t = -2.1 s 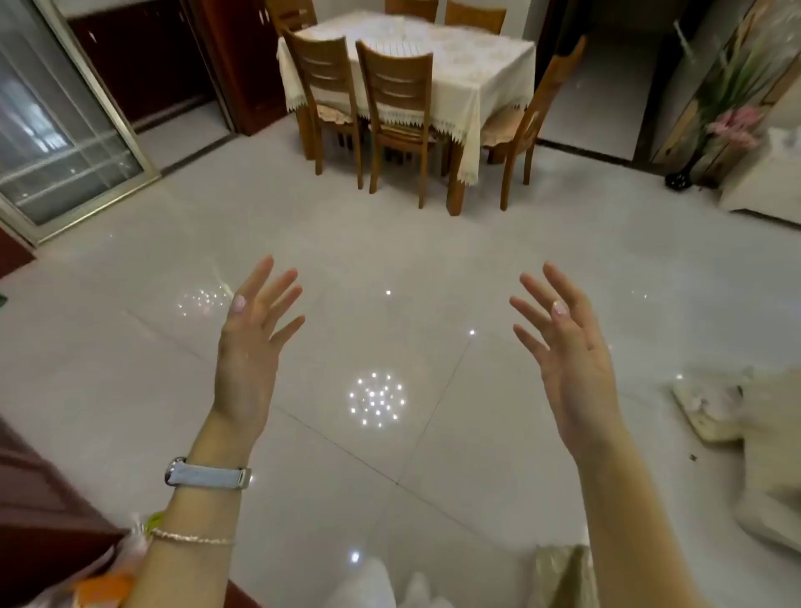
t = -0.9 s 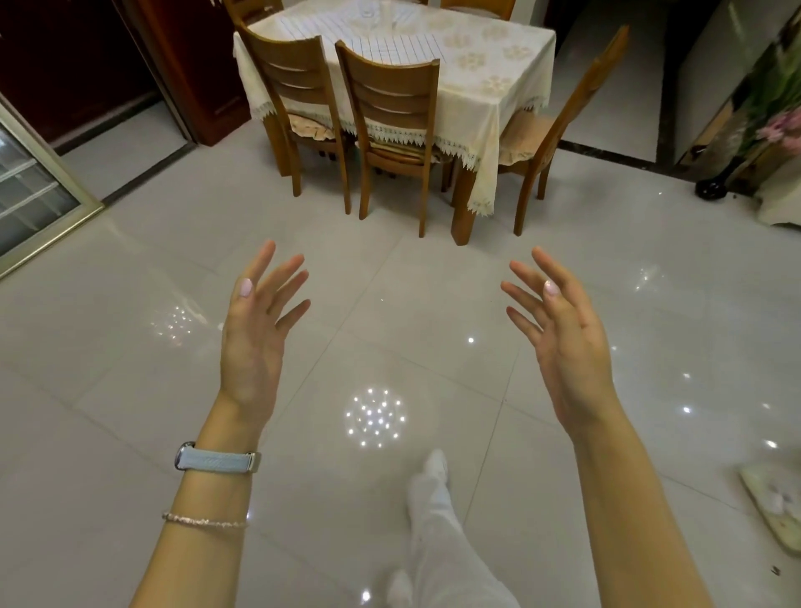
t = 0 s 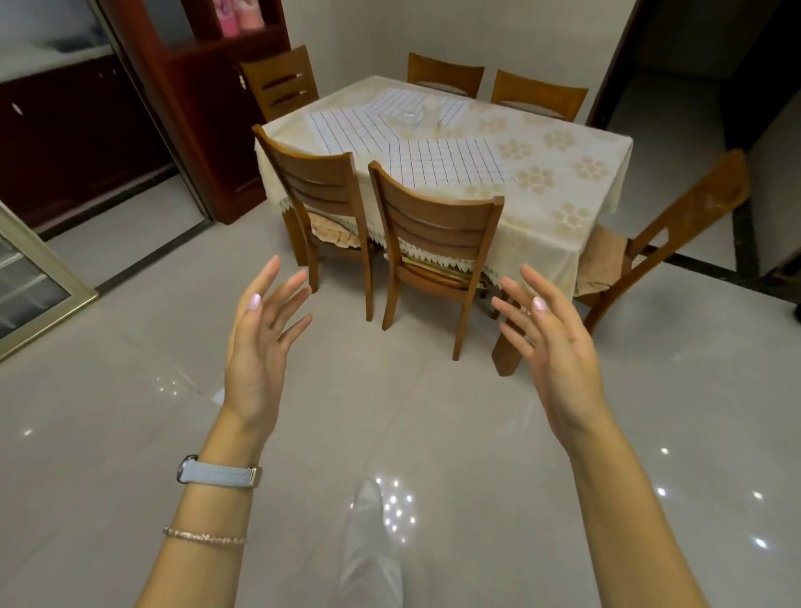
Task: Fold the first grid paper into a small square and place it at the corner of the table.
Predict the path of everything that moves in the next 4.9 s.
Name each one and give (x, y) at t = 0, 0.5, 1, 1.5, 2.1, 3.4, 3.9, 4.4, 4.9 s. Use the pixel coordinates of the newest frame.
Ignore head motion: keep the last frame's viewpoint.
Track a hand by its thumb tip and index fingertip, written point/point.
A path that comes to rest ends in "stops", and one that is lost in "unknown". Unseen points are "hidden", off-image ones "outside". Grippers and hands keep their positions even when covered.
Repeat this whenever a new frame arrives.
white grid paper: (444, 162) (444, 162) (444, 162) (444, 162) (440, 172) (463, 168) (467, 188) (465, 197) (467, 199)
left hand: (257, 294)/(280, 261) (294, 119)/(308, 110) (345, 72)/(351, 67) (387, 87)/(396, 86) (379, 171)/(399, 165) (428, 131)/(431, 126) (457, 137)/(459, 136) (465, 144)/(466, 139) (469, 145)/(469, 141)
right hand: (533, 300)/(521, 267) (453, 131)/(451, 115) (449, 78)/(448, 69) (420, 104)/(424, 103) (398, 195)/(401, 177) (484, 151)/(484, 154) (506, 168)/(512, 173) (509, 181)/(520, 180) (513, 183)/(524, 185)

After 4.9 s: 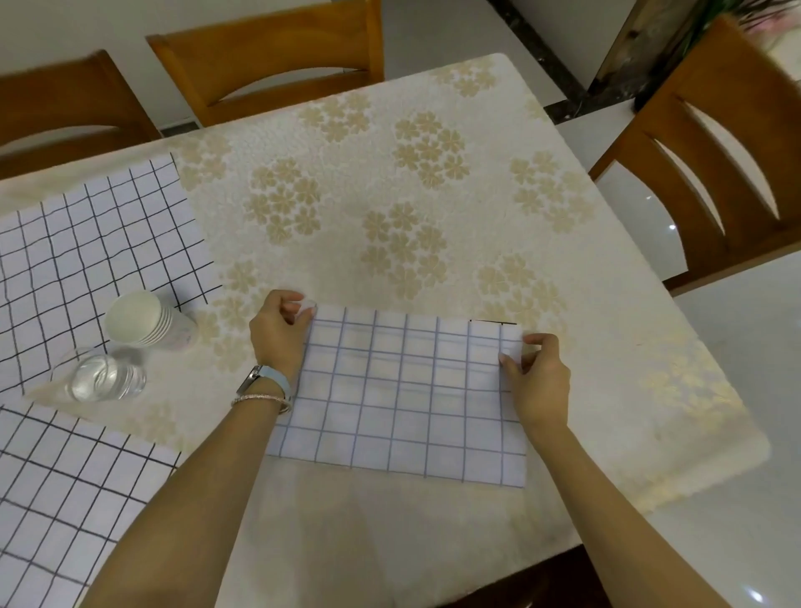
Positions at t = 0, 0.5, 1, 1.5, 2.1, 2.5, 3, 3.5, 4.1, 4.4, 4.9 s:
white grid paper: (400, 392) (398, 392) (398, 390) (398, 389) (396, 388) (393, 388) (394, 388) (398, 416) (342, 473) (329, 464) (340, 438)
left hand: (312, 307)/(301, 298) (370, 418)/(384, 387) (374, 432)/(363, 384) (326, 430)/(311, 382) (488, 513)/(503, 473) (491, 498)/(497, 457) (494, 489)/(499, 448) (446, 525)/(486, 491) (261, 569)/(281, 532) (219, 518)/(247, 513) (245, 479)/(247, 491)
right hand: (507, 357)/(528, 341) (426, 407)/(419, 372) (394, 429)/(406, 382) (457, 430)/(471, 381) (510, 475)/(536, 447) (520, 478)/(538, 453) (513, 479)/(537, 451) (525, 496)/(502, 454) (417, 473)/(436, 475) (384, 440)/(424, 445) (381, 398)/(404, 413)

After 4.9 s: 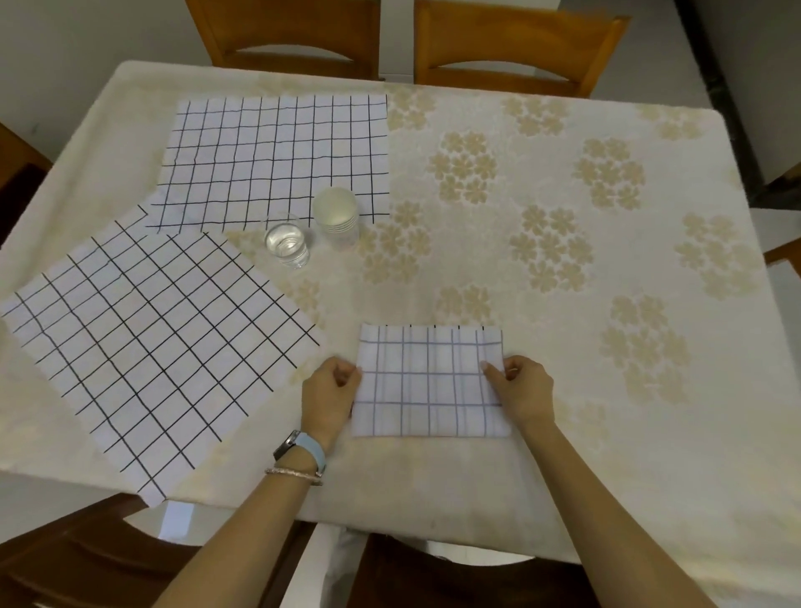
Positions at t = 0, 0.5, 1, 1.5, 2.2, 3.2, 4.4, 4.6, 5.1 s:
white grid paper: (431, 381) (429, 380) (430, 383) (430, 384) (432, 385) (465, 386) (458, 391) stops
left hand: (357, 370)/(355, 380) (388, 387)/(396, 357) (424, 401)/(409, 354) (400, 396)/(371, 347) (366, 409)/(361, 404) (471, 409)/(468, 408) (443, 415)/(444, 371) (451, 419)/(451, 375) (451, 433)/(449, 380)
right hand: (485, 363)/(502, 384) (466, 369)/(465, 338) (431, 386)/(438, 349) (458, 385)/(473, 345) (417, 446)/(424, 400) (447, 441)/(442, 415) (483, 419)/(476, 432) (480, 419)/(474, 437) (479, 434)/(480, 449)

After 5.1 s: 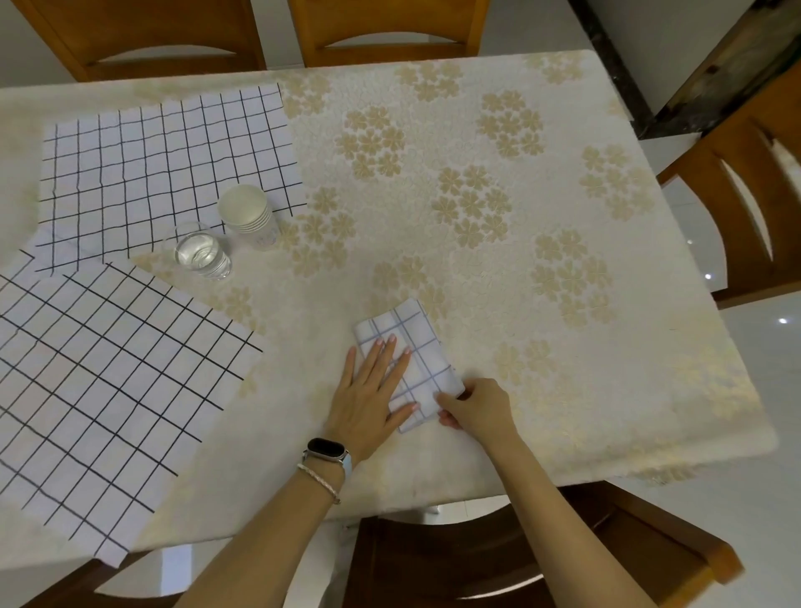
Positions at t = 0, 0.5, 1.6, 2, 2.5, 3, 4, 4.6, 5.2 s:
white grid paper: (409, 364) (402, 365) (405, 365) (410, 368) (414, 372) (435, 440) outside outside outside
left hand: (414, 400)/(401, 351) (420, 409)/(397, 351) (404, 392)/(360, 335) (384, 379)/(383, 380) (386, 377)/(387, 370) (386, 422)/(395, 402) outside outside outside
right hand: (439, 394)/(443, 407) (410, 373)/(402, 339) (416, 372)/(423, 329) (438, 385)/(442, 349) (436, 378)/(438, 368) (476, 438)/(471, 418) outside outside outside

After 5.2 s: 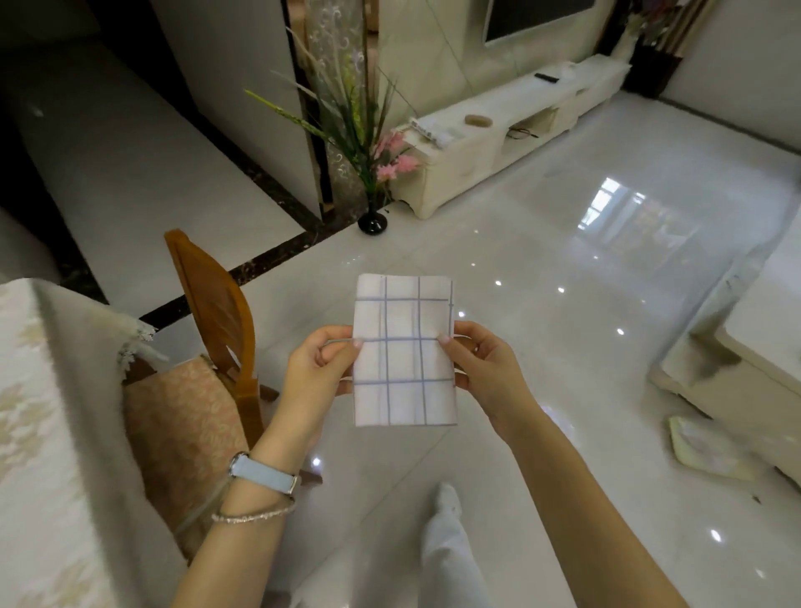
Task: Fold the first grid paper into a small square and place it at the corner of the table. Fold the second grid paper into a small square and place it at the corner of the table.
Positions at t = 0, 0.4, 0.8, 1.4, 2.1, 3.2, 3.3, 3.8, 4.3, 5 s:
white grid paper: (404, 350) (360, 260) (256, 200) (147, 152) (19, 218) outside stops
left hand: (358, 341)/(361, 335) (325, 245)/(324, 248) (217, 184)/(217, 192) (109, 129)/(113, 139) outside outside outside outside outside outside
right hand: (444, 337)/(436, 331) (386, 228)/(380, 230) (269, 161)/(265, 163) (150, 111)/(143, 111) outside outside outside outside outside outside

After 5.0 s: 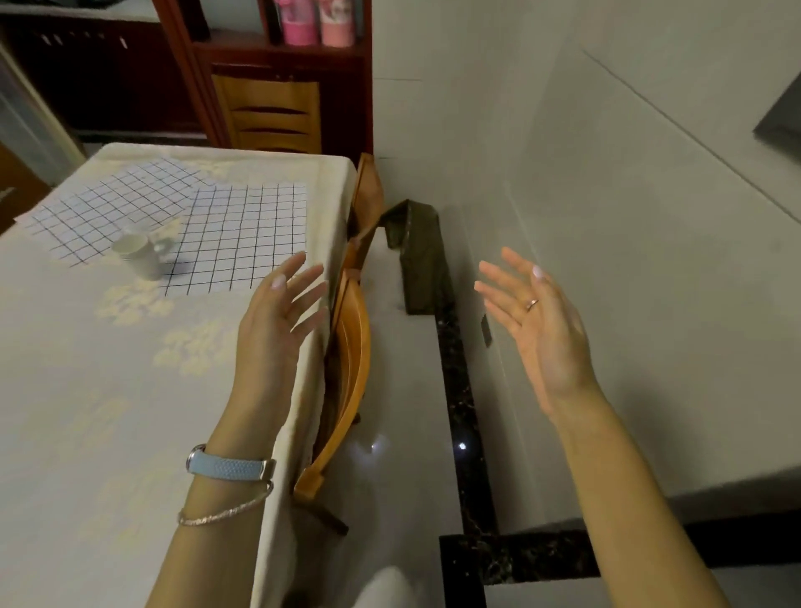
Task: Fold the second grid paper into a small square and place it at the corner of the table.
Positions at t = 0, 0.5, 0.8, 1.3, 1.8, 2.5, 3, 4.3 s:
white grid paper: (238, 236) (238, 236) (238, 236) (238, 236) (238, 236) (238, 236) (242, 205) (246, 174)
left hand: (287, 276)/(306, 256) (308, 179)/(314, 172) (290, 142)/(294, 140) (263, 145)/(258, 140) (237, 223)/(230, 222) (264, 277)/(258, 283) (268, 266)/(262, 273) (229, 216)/(214, 217)
right hand: (534, 269)/(501, 250) (460, 144)/(440, 141) (423, 102)/(405, 99) (335, 76)/(319, 77) (265, 149)/(252, 154) (292, 259)/(263, 260) (290, 255)/(259, 256) (230, 184)/(230, 186)

